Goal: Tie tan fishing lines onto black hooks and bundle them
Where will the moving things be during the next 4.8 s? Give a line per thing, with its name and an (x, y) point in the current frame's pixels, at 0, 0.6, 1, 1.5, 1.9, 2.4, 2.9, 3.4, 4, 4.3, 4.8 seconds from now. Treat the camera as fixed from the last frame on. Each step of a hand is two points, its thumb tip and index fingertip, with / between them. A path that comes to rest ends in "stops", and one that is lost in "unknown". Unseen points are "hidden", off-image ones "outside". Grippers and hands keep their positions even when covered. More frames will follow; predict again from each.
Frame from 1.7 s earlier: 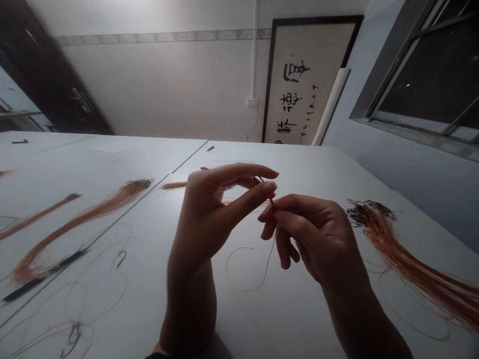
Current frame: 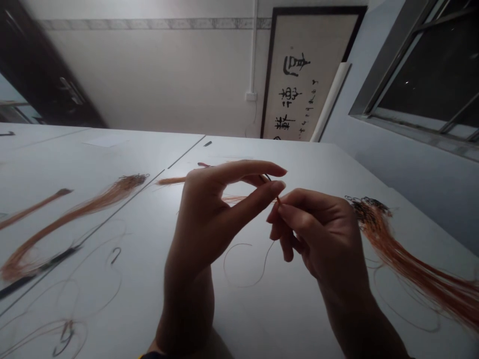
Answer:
black hook with tan line: (276, 194) (278, 197) (278, 196) (277, 197) (278, 197) (277, 197) (277, 197) (277, 197) (276, 195) (284, 187) (270, 207)
left hand: (285, 189)/(289, 174) (287, 190)/(291, 179) (289, 192)/(293, 178) (286, 190)/(290, 178) (285, 191)/(290, 175) (286, 193)/(289, 177) (286, 191)/(288, 176) (285, 191)/(288, 176) (284, 190)/(288, 178) (277, 180)/(282, 177) (272, 202)/(271, 206)
right hand: (276, 209)/(273, 224) (276, 212)/(273, 225) (276, 211)/(274, 228) (274, 209)/(275, 227) (275, 208)/(275, 228) (274, 209)/(274, 229) (276, 206)/(275, 228) (275, 204)/(276, 229) (274, 199)/(276, 227) (282, 200)/(281, 226) (280, 208)/(282, 195)

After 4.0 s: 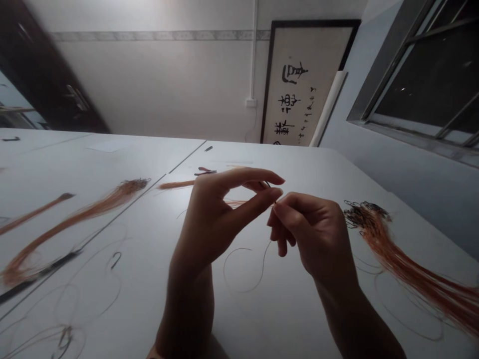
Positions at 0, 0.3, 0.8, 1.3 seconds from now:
black hook with tan line: (274, 199) (281, 192) (268, 212) (274, 219)
left hand: (281, 196)/(284, 184) (274, 185)/(279, 183) (270, 207)/(270, 211) (276, 218)/(276, 225)
right hand: (272, 204)/(274, 231) (279, 204)/(278, 229) (278, 213)/(279, 199) (277, 222)/(274, 224)

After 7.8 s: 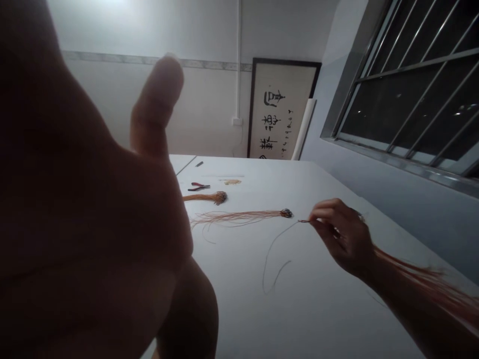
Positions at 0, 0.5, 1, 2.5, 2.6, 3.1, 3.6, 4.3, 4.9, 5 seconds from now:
black hook with tan line: (306, 221) (282, 240) (275, 219) (258, 204) (255, 203) (261, 201) (262, 201) (270, 206) (274, 210) (275, 211)
right hand: (316, 221)/(312, 222) (289, 237)/(285, 240) (280, 222)/(279, 227) (291, 213)/(281, 210) (319, 221)/(307, 216) (270, 216)/(257, 214) (269, 219)/(267, 223) (270, 222)/(271, 227) (274, 226)/(272, 226) (274, 225)/(273, 225)

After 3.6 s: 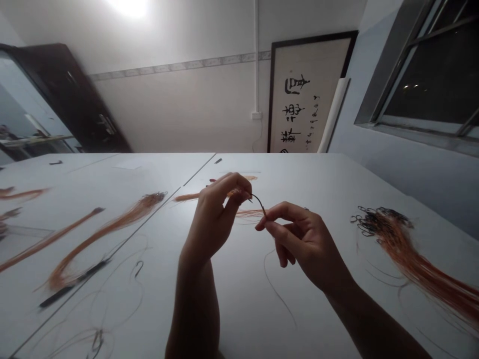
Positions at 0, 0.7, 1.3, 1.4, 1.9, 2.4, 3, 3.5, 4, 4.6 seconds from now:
black hook with tan line: (260, 202) (265, 210) (268, 216) (269, 216) (269, 217) (268, 217) (269, 222) (269, 221) (266, 221) (261, 215)
left hand: (244, 190)/(249, 198) (264, 203)/(267, 194) (268, 212)/(269, 206) (269, 212)/(270, 204) (270, 211)/(278, 204) (269, 211)/(277, 200) (273, 218)/(279, 213) (272, 217)/(277, 215) (264, 211)/(269, 216) (256, 204)/(260, 214)
right hand: (265, 224)/(264, 228) (264, 228)/(266, 234) (266, 234)/(265, 233) (267, 233)/(267, 232) (264, 238)/(263, 235) (267, 231)/(264, 236) (262, 237)/(269, 247) (263, 236)/(270, 245) (264, 234)/(269, 246) (264, 234)/(256, 231)

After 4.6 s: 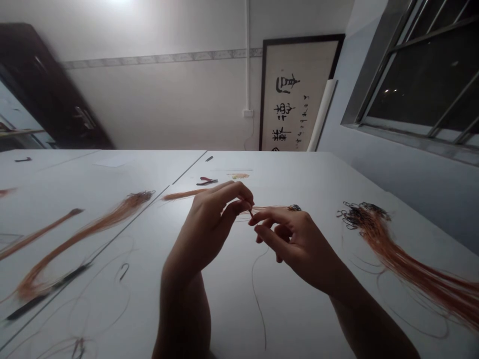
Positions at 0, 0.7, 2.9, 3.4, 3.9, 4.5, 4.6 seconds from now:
left hand: (246, 201)/(250, 211) (253, 208)/(258, 215) (244, 200)/(253, 204) (247, 201)/(254, 207) (244, 200)/(251, 205) (249, 201)/(257, 211) (247, 203)/(257, 212)
right hand: (254, 231)/(246, 228) (256, 229)/(256, 235) unknown

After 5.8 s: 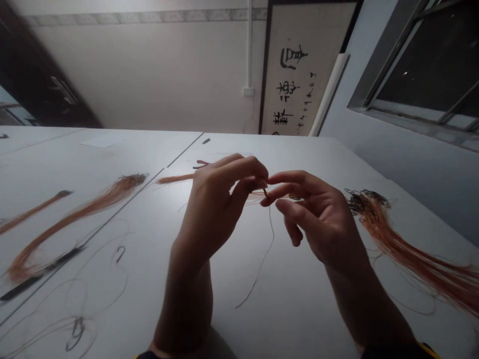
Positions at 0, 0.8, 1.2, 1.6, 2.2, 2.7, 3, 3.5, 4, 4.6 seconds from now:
black hook with tan line: (265, 191) (270, 195) (272, 196) (274, 196) (276, 197) stops
left hand: (257, 179)/(266, 190) (255, 183)/(269, 193) (260, 183)/(271, 195) (257, 184)/(272, 195) (261, 184)/(273, 197) (263, 184)/(275, 195) (261, 185)/(275, 198) (266, 185)/(278, 197) stops
right hand: (275, 202)/(269, 190) (269, 202)/(269, 212) (271, 202)/(273, 213) (274, 204)/(277, 213) (276, 202)/(278, 215) (279, 203)/(278, 212) (279, 206)/(277, 213) (279, 204)/(278, 213) (277, 207)/(273, 213) (280, 208)/(277, 215)

